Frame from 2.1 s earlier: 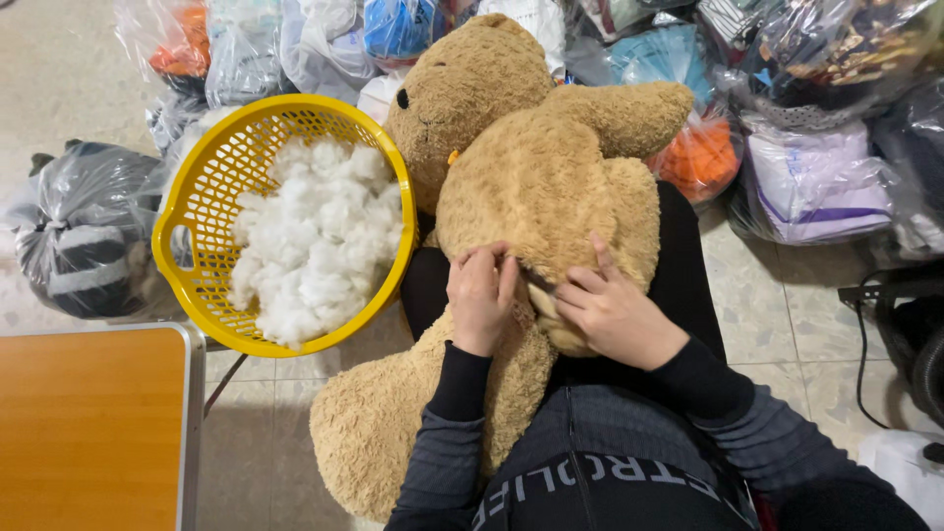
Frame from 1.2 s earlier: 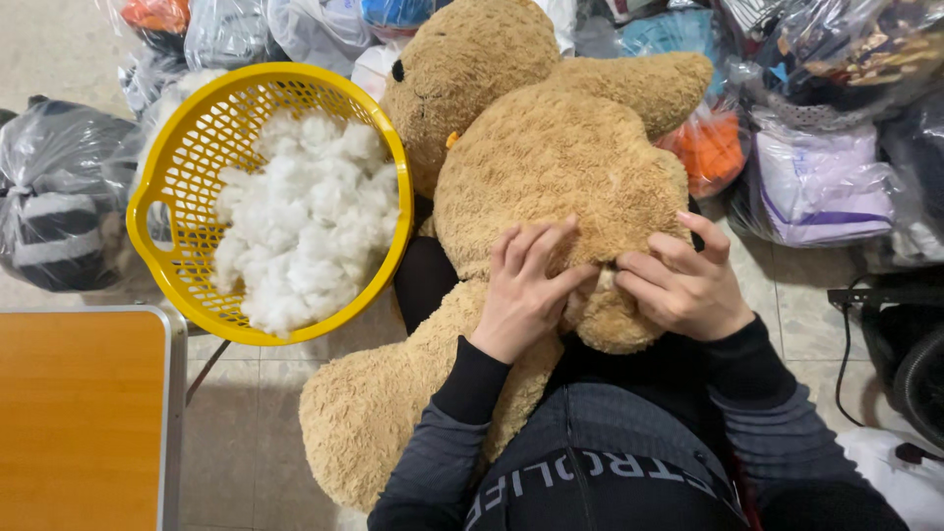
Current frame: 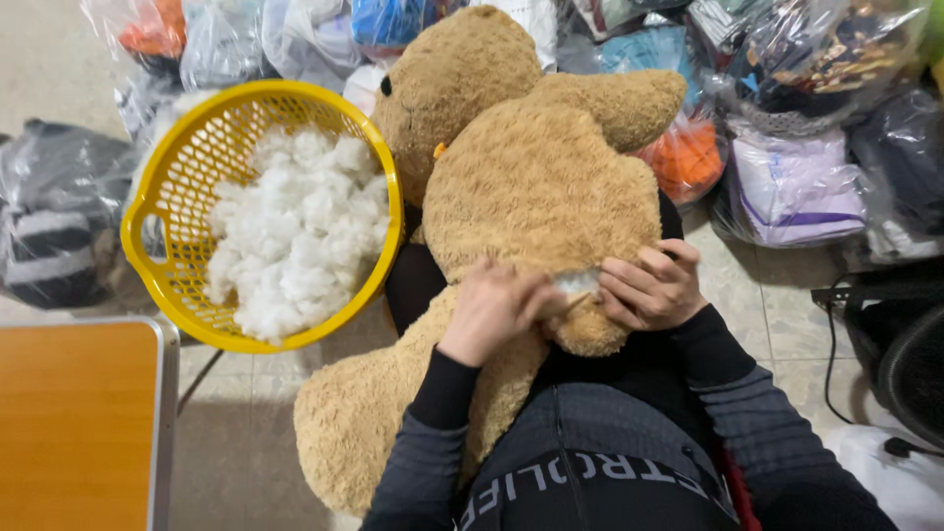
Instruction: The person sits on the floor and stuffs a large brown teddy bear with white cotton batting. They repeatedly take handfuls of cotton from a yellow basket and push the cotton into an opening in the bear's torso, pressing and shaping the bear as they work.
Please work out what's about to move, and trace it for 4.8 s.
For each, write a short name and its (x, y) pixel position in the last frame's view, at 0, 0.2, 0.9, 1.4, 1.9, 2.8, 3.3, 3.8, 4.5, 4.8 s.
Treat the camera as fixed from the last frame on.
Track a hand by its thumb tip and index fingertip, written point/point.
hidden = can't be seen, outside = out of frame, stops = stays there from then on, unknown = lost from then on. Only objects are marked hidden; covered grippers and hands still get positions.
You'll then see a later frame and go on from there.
white cotton clump: (574, 283) (574, 283) (578, 268) (566, 266) (554, 263) (570, 266) (582, 272) (573, 284) (560, 260) (555, 258)
left hand: (559, 296)/(547, 282) (569, 244)/(550, 230) (571, 285)/(568, 235) (566, 268)/(562, 258) (526, 258)/(531, 255) (546, 261)/(546, 258) (540, 266)/(551, 262) (525, 280)/(540, 274) (557, 276)/(535, 232) (519, 262)/(527, 249)
right hand: (602, 288)/(604, 274) (592, 270)/(603, 269) (591, 266)/(585, 240) (577, 274)/(571, 248) (580, 272)/(581, 242) (586, 263)/(577, 257) (599, 262)/(597, 262) (592, 271)/(589, 269) (579, 262)/(580, 236) (556, 289)/(576, 266)

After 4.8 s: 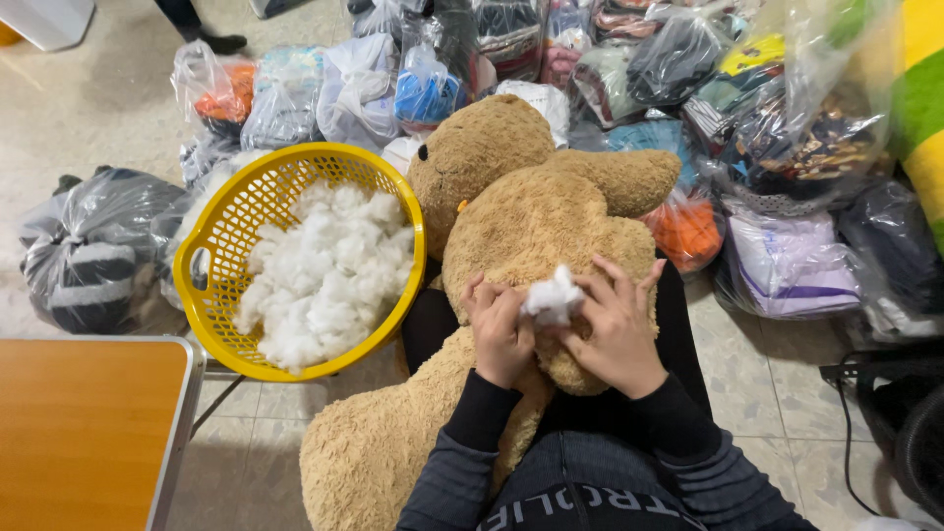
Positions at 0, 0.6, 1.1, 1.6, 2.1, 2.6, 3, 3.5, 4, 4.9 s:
large brown teddy bear: (540, 246) (539, 250) (536, 243) (524, 245) (519, 250) (512, 245) (506, 249) (513, 258) (515, 250) (526, 249)
white cotton clump: (552, 298) (541, 307) (533, 291) (497, 301) (423, 290) (497, 291) (469, 288) hidden hidden hidden
white cotton clump: hidden hidden hidden hidden hidden hidden hidden (509, 329) (549, 318) (553, 318)
left hand: (521, 308)/(528, 296) (521, 308)/(514, 314) (548, 319)/(498, 254) (488, 301)/(485, 286) (414, 283)/(418, 276) (516, 313)/(483, 268) (460, 286)/(456, 271) (395, 282)/(336, 289) (531, 324)/(534, 311) (555, 313)/(551, 308)
right hand: (554, 333)/(572, 313) (575, 310)/(572, 311) (562, 289)/(562, 285) (533, 329)/(531, 291) (548, 302)/(534, 309) (524, 289)/(521, 274) (523, 279)/(524, 260) (527, 324)/(520, 315) (573, 306)/(553, 306) (578, 355)/(580, 268)

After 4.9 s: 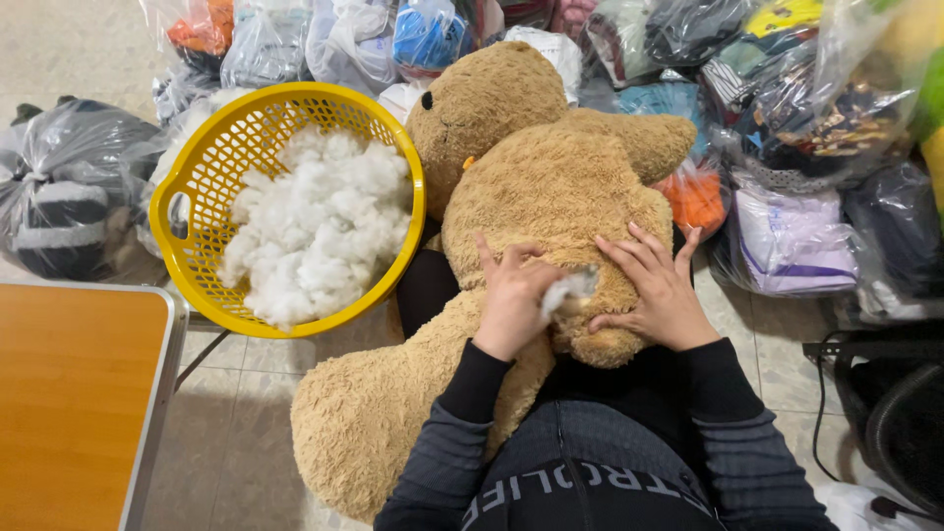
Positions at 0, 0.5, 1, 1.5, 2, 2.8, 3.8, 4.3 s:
white cotton clump: (565, 291) (541, 277) (552, 291) (536, 291) (564, 290) (550, 278) (467, 259) (520, 265)
left hand: (569, 287)/(565, 281) (522, 277)/(536, 261) (539, 295)/(568, 252) (532, 293)/(544, 274) (554, 298)/(559, 280) (569, 303)/(537, 221) (480, 260)/(457, 235) (543, 294)/(515, 237)
right hand: (589, 332)/(600, 240) (595, 322)/(601, 259) (586, 301)/(593, 293) (563, 286)/(563, 284) (573, 285)/(575, 287) (572, 259)/(569, 221) (529, 311)/(534, 292) (552, 280)/(552, 267)

